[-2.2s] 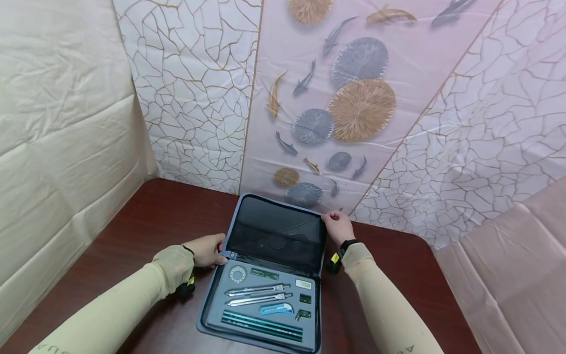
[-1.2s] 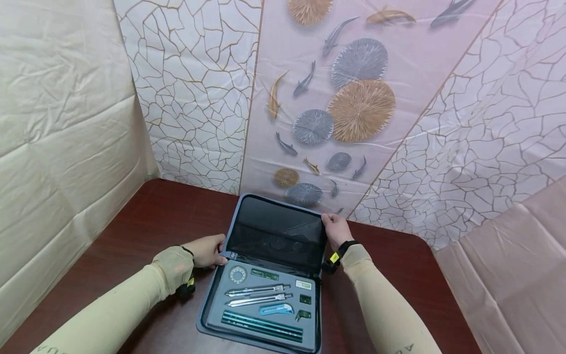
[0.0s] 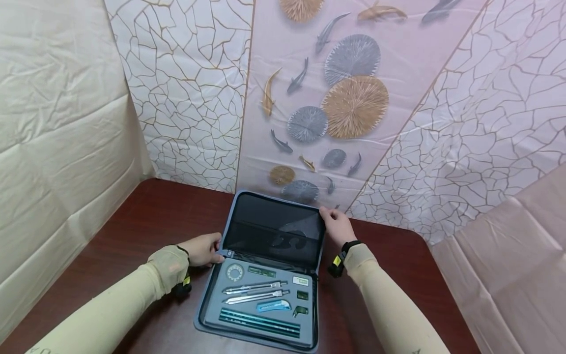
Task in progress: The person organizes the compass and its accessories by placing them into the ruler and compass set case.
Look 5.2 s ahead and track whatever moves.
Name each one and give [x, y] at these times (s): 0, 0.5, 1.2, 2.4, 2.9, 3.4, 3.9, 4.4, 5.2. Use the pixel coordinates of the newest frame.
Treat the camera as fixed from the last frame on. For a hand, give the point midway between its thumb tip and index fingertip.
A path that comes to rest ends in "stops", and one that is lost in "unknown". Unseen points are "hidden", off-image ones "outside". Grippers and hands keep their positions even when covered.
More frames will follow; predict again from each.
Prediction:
blue zippered compass set case: [263, 270] [263, 271] [264, 271] [270, 266] [267, 278] [268, 283] [267, 282] [267, 283] [268, 264]
left hand: [227, 255] [227, 255] [231, 247] [229, 223] [232, 237] [229, 256] [233, 253] [233, 254] [236, 239]
right hand: [327, 213] [325, 215] [323, 241] [330, 240] [329, 256] [324, 274] [324, 265] [325, 261] [322, 243]

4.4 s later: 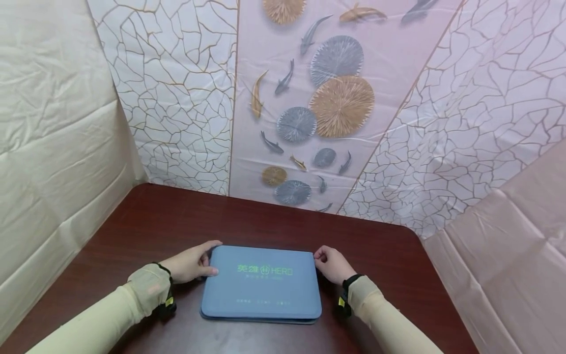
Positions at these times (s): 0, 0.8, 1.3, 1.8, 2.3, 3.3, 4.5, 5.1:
blue zippered compass set case: [262, 283] [263, 264] [262, 264] [262, 264] [264, 260] [264, 243] stops
left hand: [228, 255] [230, 241] [230, 241] [228, 240] [222, 254] [225, 243] [225, 244] [232, 237]
right hand: [319, 259] [316, 242] [321, 256] [319, 266] [321, 259] [321, 266] [259, 278] [304, 247]

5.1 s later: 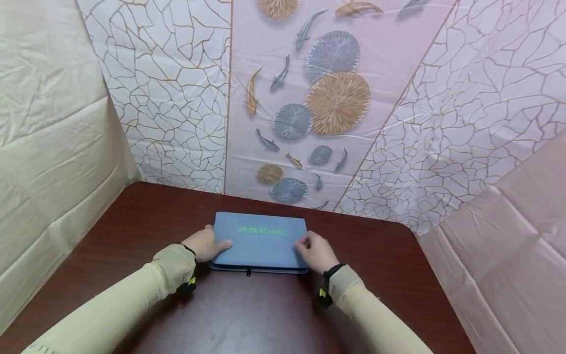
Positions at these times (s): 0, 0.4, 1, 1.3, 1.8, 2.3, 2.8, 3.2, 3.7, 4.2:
left hand: [228, 236] [246, 246] [248, 249] [243, 249] [231, 249] [224, 248] [218, 253] [216, 240] [222, 221] [218, 222]
right hand: [301, 245] [310, 246] [310, 247] [310, 247] [310, 247] [309, 247] [306, 253] [306, 252] [306, 254] [309, 257]

